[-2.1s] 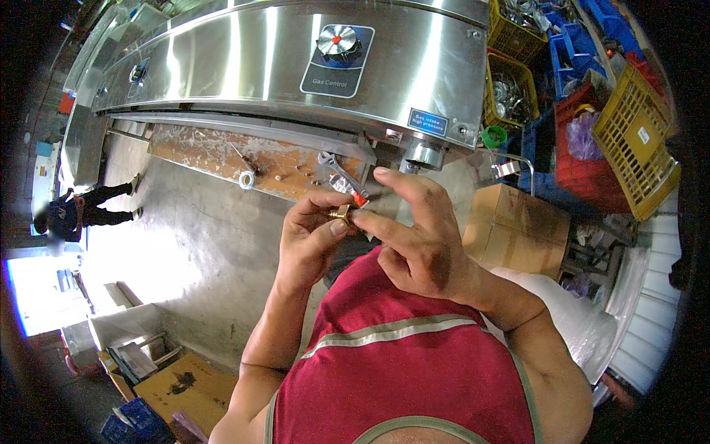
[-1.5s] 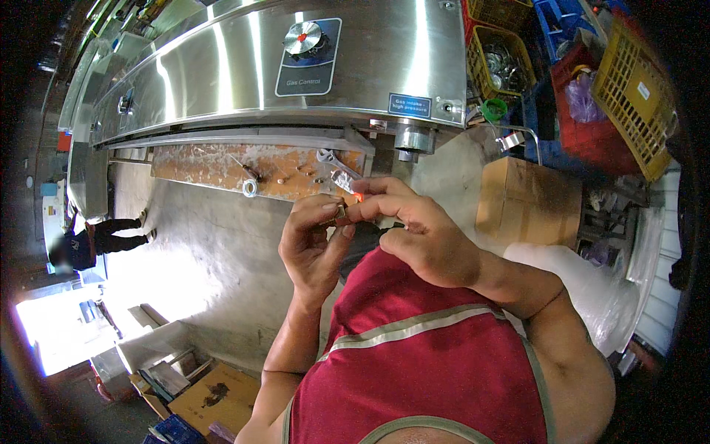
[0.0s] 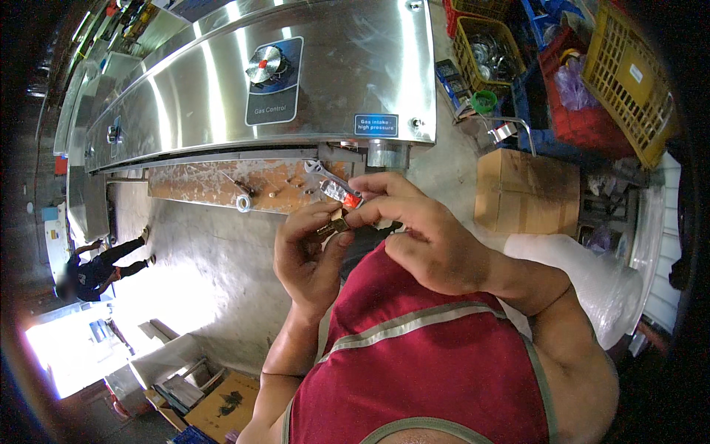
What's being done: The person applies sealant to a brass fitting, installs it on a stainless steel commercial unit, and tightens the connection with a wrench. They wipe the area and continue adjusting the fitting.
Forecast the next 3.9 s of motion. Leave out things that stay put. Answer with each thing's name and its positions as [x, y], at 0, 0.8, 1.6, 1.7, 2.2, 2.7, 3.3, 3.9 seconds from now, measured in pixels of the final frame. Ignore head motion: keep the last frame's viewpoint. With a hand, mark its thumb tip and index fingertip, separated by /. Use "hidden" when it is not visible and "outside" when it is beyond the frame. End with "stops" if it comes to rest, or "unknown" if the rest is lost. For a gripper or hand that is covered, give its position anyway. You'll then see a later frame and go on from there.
brass fitting: [332, 228] [320, 231] [316, 235] [316, 238] [309, 240] [304, 230] [303, 228] [314, 228]
left hand: [347, 230]/[322, 211] [304, 246]/[308, 219] [289, 234]/[304, 223] [293, 238]/[309, 225] [288, 241]/[300, 228] [289, 234]/[293, 220] [298, 241]/[290, 230] [316, 239]/[303, 237]
right hand: [389, 236]/[352, 220] [392, 234]/[344, 223] [381, 231]/[325, 241] [376, 236]/[315, 244] [353, 243]/[321, 242] [382, 235]/[326, 234] [369, 252]/[318, 233] [376, 243]/[331, 232]

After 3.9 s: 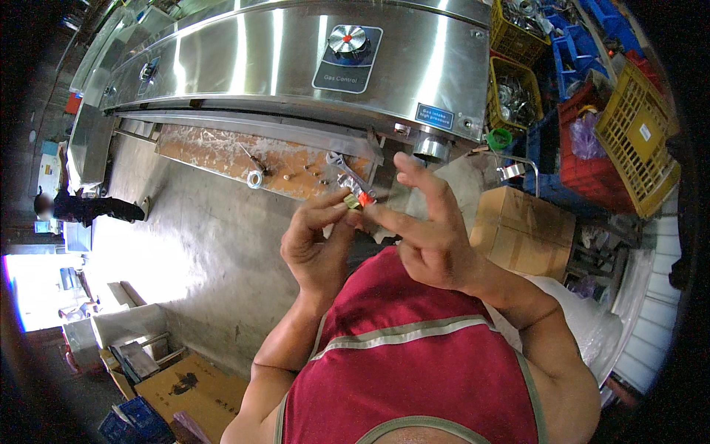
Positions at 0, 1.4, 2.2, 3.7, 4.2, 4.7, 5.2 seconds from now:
brass fitting: [352, 201] [355, 164] [395, 134] stops
left hand: [350, 213]/[339, 208] [354, 167]/[350, 160] [391, 137]/[385, 140] [385, 138]/[392, 157] [402, 136]/[393, 149] [391, 132]/[396, 146] [389, 127]/[402, 143]
right hand: [407, 228]/[373, 205] [499, 140]/[501, 112] [475, 85]/[475, 54] [518, 136]/[533, 111] [503, 184]/[515, 162] [499, 211]/[510, 190] [492, 213]/[503, 190]

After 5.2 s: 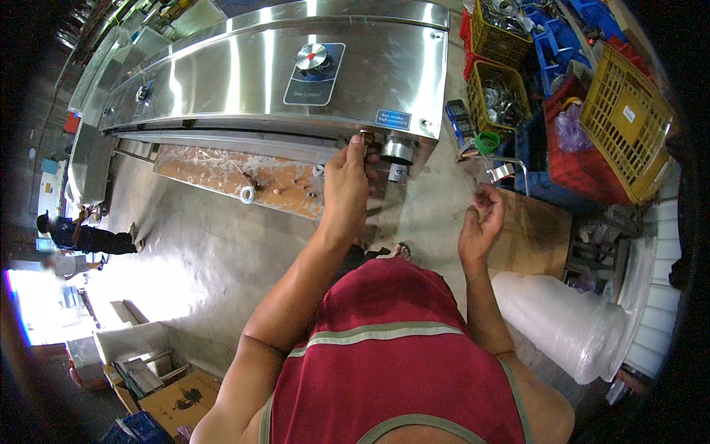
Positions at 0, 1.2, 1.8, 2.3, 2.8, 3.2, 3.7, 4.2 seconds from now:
left hand: [357, 135]/[373, 149] [354, 137]/[370, 155] [362, 142]/[361, 155] [371, 141]/[359, 148] [368, 138]/[366, 156] [367, 140]/[364, 157] [371, 137]/[368, 155] [378, 132]/[370, 141]
right hand: [472, 211]/[481, 187] [455, 259]/[463, 250] [454, 263]/[461, 255] [456, 269]/[464, 264] [455, 265]/[463, 259] [456, 263]/[462, 256] [456, 258]/[464, 252] [460, 252]/[466, 244]

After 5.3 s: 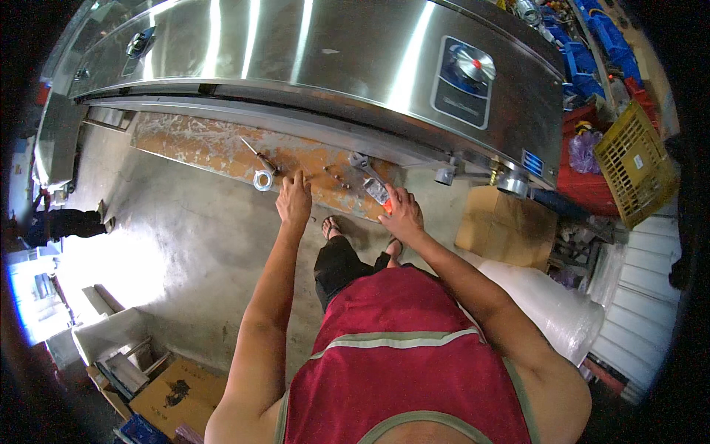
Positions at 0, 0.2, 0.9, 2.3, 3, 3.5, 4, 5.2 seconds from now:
red and silver sealant tube: [379, 194] [377, 191] [383, 199] [374, 216] [339, 208] [302, 225] [268, 254] [268, 237]
left hand: [308, 183]/[301, 175] [306, 180]/[303, 177] [350, 179]/[353, 179] [345, 198]/[342, 208] [306, 210]/[307, 203] [268, 226]/[268, 218] [232, 263]/[243, 258] [232, 240]/[250, 253]
right hand: [385, 216]/[390, 186] [385, 211]/[390, 182] [371, 212]/[391, 183] [377, 225]/[383, 180] [342, 227]/[331, 192] [308, 245]/[295, 191] [282, 266]/[238, 220] [280, 251]/[236, 225]

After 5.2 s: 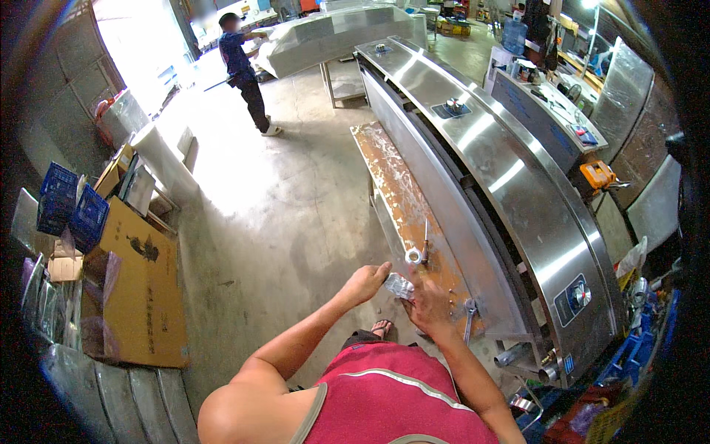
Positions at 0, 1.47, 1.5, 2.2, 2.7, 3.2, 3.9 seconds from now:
red and silver sealant tube: [399, 286] hidden hidden hidden [446, 257] stops
grey rag: hidden hidden hidden hidden [475, 393] [394, 369] [377, 390]
left hand: [389, 263]/[379, 280] [409, 228]/[402, 227] [399, 235]/[392, 234] [398, 365]/[384, 364] [477, 398]/[480, 374] [386, 345]/[401, 344] [368, 348]/[380, 353]
right hand: [404, 300]/[417, 261] [586, 393]/[597, 400] [596, 386]/[605, 394] [607, 360]/[608, 361] [487, 387]/[481, 391] [411, 388]/[413, 370] [373, 403]/[368, 377]

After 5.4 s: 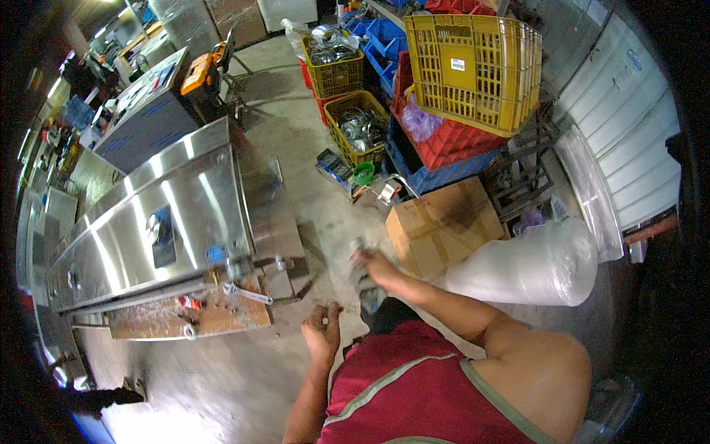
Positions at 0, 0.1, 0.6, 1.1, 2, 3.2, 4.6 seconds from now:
adjustable wrench: [246, 293] [246, 293] hidden hidden [244, 291] [223, 309] [215, 327]
grey rag: [365, 277] [376, 226] [403, 55] hidden hidden hidden hidden
left hand: [336, 309]/[332, 309] [327, 305]/[324, 306] [305, 335]/[304, 338] [288, 349]/[287, 351] [218, 329]/[220, 325] [228, 322]/[233, 318] [223, 319]/[233, 315]
right hand: [356, 254]/[352, 255] [371, 212]/[373, 209] [397, 56]/[403, 49] [382, 71]/[386, 69] [274, 300]/[269, 287] [226, 312]/[231, 308] [237, 320]/[235, 317]

